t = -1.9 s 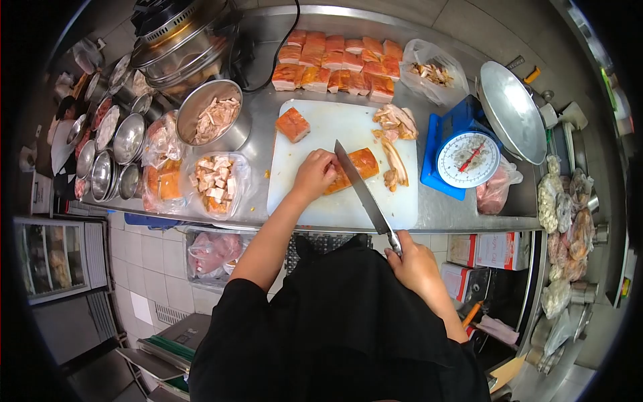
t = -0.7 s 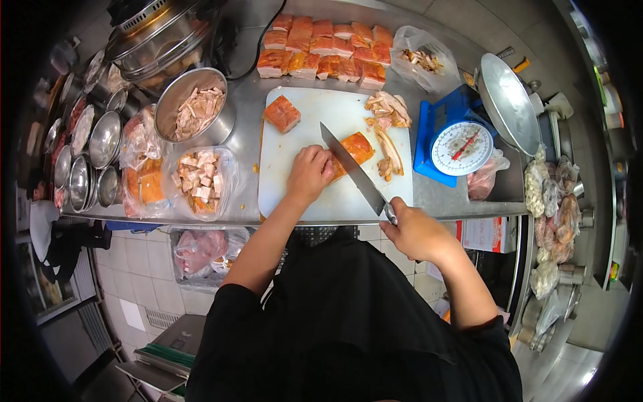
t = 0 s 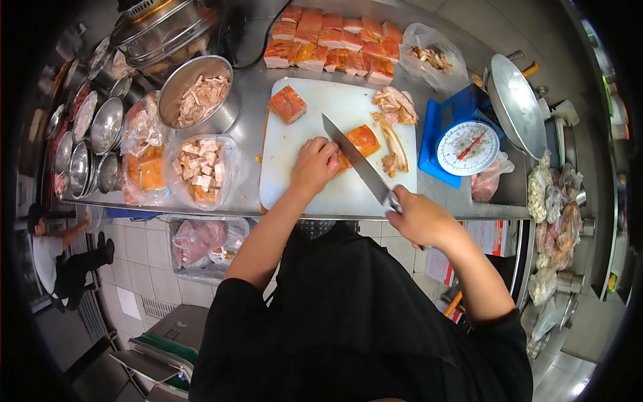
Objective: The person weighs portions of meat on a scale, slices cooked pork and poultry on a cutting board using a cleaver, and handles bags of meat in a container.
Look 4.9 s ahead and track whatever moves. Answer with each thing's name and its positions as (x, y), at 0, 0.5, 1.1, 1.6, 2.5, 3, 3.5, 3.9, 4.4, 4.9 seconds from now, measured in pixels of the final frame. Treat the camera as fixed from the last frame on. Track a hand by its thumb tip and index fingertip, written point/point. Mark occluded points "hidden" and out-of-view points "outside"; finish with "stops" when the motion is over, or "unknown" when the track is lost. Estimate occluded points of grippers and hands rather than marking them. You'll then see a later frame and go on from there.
large kitchen knife: (364, 167) (340, 146) (442, 188) (446, 194) (445, 199) (455, 193) (447, 179) (423, 184) (409, 189) (406, 176)
large roast pork belly chunk: (363, 141) (363, 141) (376, 137) (555, 100) (525, 112) (525, 107) (386, 175) stops
left hand: (333, 154)/(334, 146) (336, 152)/(335, 144) (374, 147)/(370, 116) (558, 109)/(553, 80) (534, 121)/(528, 84) (529, 111)/(525, 81) (384, 167)/(377, 149) (382, 162)/(383, 152) (378, 161)/(377, 152) (382, 162)/(382, 148)
right hand: (389, 209)/(396, 200) (369, 190)/(371, 179) (437, 226)/(437, 221) (449, 245)/(448, 234) (449, 247)/(447, 236) (460, 239)/(456, 228) (457, 224)/(453, 218) (436, 228)/(436, 215) (431, 239)/(433, 231) (431, 222)/(428, 217)

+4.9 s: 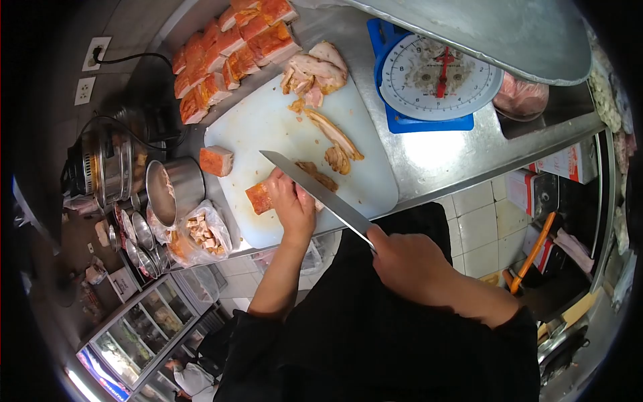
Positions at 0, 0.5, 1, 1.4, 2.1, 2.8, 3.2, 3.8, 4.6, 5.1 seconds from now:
large kitchen knife: (323, 197) (316, 187) (305, 181) (324, 190) (336, 173) (334, 174) (338, 170) (332, 175) stops
large roast pork belly chunk: (312, 196) (315, 195) (316, 193) (317, 191) (311, 188) (199, 58) (204, 33) stops
square roast pork belly piece: (260, 198) (260, 198) (260, 198) (260, 198) (260, 198) (260, 198) (260, 198) (259, 199) (241, 189) (228, 147)
thin browned pork trimming: (318, 176) (318, 176) (318, 176) (318, 176) (330, 154) (329, 146) stops
left hand: (302, 182)/(295, 163) (301, 180)/(296, 168) (300, 180)/(294, 169) (301, 178)/(296, 170) (326, 200)/(287, 171) (197, 70)/(172, 49) (201, 35)/(190, 17) (270, 212)/(250, 184) (250, 190)/(237, 167) (201, 149)/(189, 145)
right hand: (380, 249)/(379, 238) (373, 245)/(371, 230) (365, 237)/(363, 220) (372, 242)/(372, 224) (380, 219)/(382, 204) (375, 226)/(381, 208) (371, 226)/(378, 208) (375, 222)/(379, 203) stops

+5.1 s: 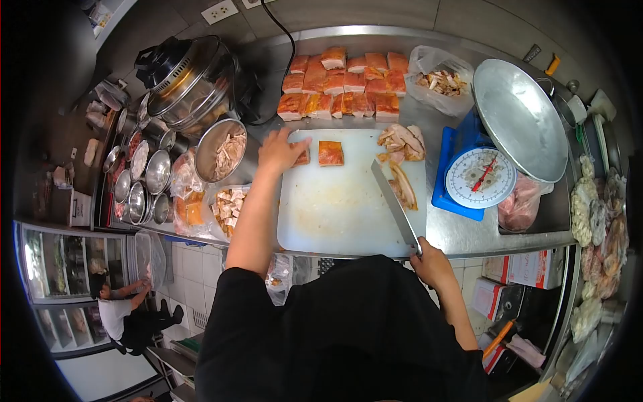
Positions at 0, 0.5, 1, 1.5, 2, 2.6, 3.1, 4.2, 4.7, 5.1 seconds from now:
square roast pork belly piece: (331, 153) (331, 153) (335, 154) (337, 187) (337, 187) (337, 187) (337, 187) (536, 120) (528, 116) (528, 116)
square roast pork belly piece: (300, 155) (311, 168) (310, 157) (313, 192) (308, 168) (521, 109) (509, 111) stops
left hand: (309, 139)/(292, 130) (309, 177)/(319, 142) (334, 163)/(338, 134) (318, 169)/(302, 146) (318, 178)/(306, 141) (518, 121)/(527, 87) (424, 119)/(417, 82) (535, 128)/(538, 111) (555, 108)/(533, 87) (548, 104)/(522, 75)

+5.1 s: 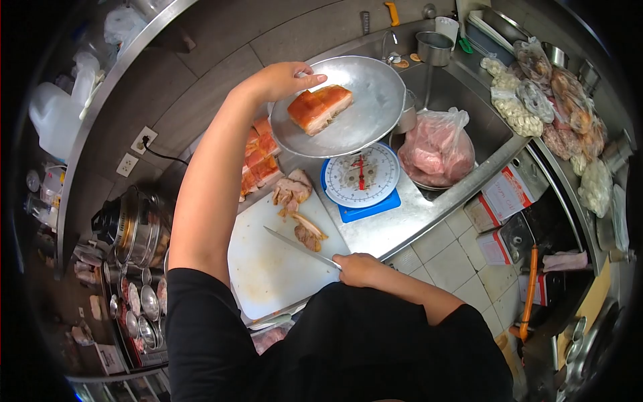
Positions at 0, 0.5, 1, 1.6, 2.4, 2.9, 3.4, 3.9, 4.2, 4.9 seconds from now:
large kitchen knife: (305, 250) (306, 250) (307, 249) (310, 247) (308, 246) (309, 245) (311, 244) (308, 245) (308, 244) (272, 279)
square roast pork belly piece: (335, 99) (337, 99) (326, 77) (240, 211) (275, 253) stops
square roast pork belly piece: (309, 113) (314, 117) (312, 107) (243, 242) (260, 270) (251, 290) (245, 283) (254, 284) stops
left hand: (328, 76)/(309, 71) (344, 96)/(321, 76) (333, 82)/(323, 79) (229, 217)/(239, 205) (259, 262)/(240, 242) (258, 300)/(242, 289) (255, 291)/(237, 278) (263, 290)/(246, 276) (265, 288)/(247, 281) (252, 277)/(250, 274)

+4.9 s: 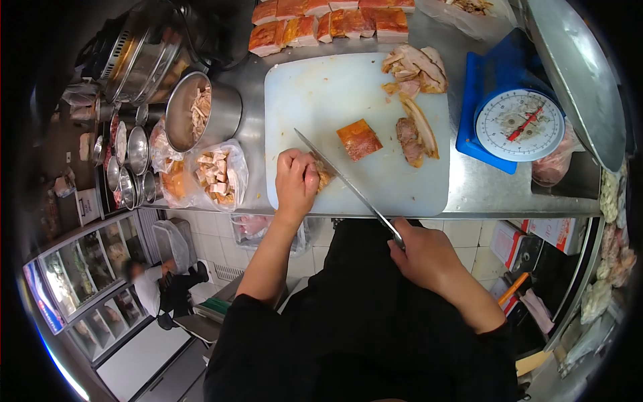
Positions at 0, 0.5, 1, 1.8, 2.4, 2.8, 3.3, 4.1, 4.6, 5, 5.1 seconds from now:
large kitchen knife: (352, 188) (340, 188) (313, 161) (320, 160) (392, 147) (413, 165) (414, 163) (414, 163) (417, 165) (410, 170) (412, 175)
square roast pork belly piece: (359, 140) (359, 140) (359, 140) (359, 140) (359, 140) (370, 141) (268, 87) (288, 137) (294, 109) hidden hidden
square roast pork belly piece: (318, 173) (316, 177) (315, 176) (318, 176) (290, 134) (295, 124) (295, 124) (295, 124) (304, 109) hidden hidden
left hand: (311, 163)/(309, 157) (313, 164)/(311, 156) (313, 166)/(311, 157) (314, 166)/(311, 157) (298, 139)/(288, 112) (366, 153)/(361, 122) (282, 94)/(264, 77) (265, 125)/(262, 138) (317, 104)/(292, 84) unknown
right hand: (393, 243)/(398, 230) (380, 250)/(387, 235) (352, 213)/(356, 198) (358, 208)/(359, 191) (413, 219)/(418, 200) (426, 221)/(434, 206) (428, 221)/(436, 203) (427, 221)/(435, 206) (429, 223)/(435, 209) (431, 224)/(433, 208) (438, 227)/(436, 212)

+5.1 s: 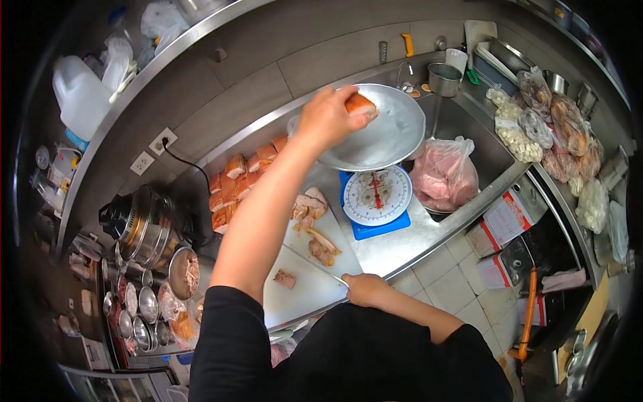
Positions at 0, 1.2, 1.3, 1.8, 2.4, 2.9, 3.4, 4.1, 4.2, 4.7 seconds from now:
large kitchen knife: (316, 266) (320, 267) (321, 267) (319, 263) (320, 262) (321, 262) (321, 261) (319, 261) (323, 259) (361, 255)
square roast pork belly piece: (354, 106) (349, 140) (348, 143) (218, 226) hidden hidden hidden (219, 254) stops
square roast pork belly piece: (365, 107) (366, 127) (362, 124) (215, 198) (253, 254) (223, 247) (222, 236) stops
small pinkish pork slice: (285, 278) (285, 278) (285, 278) (285, 278) (285, 278) (285, 278) (285, 278) (285, 249) (287, 235) (298, 221)
left hand: (366, 114)/(351, 87) (371, 136)/(354, 109) (364, 129)/(351, 105) (218, 200)/(210, 185) (261, 258)/(249, 243) (231, 245)/(219, 239) (225, 230)/(212, 231) (283, 259)/(280, 251) (283, 246)/(281, 238) (298, 227)/(295, 225)
right hand: (352, 288)/(350, 282) (353, 288)/(350, 281) (352, 288)/(349, 280) (349, 287)/(349, 278) (344, 291)/(347, 278) (344, 290)/(348, 280) (343, 292)/(348, 281) (345, 289)/(348, 280) (348, 289)/(352, 280) (378, 292)/(383, 284)

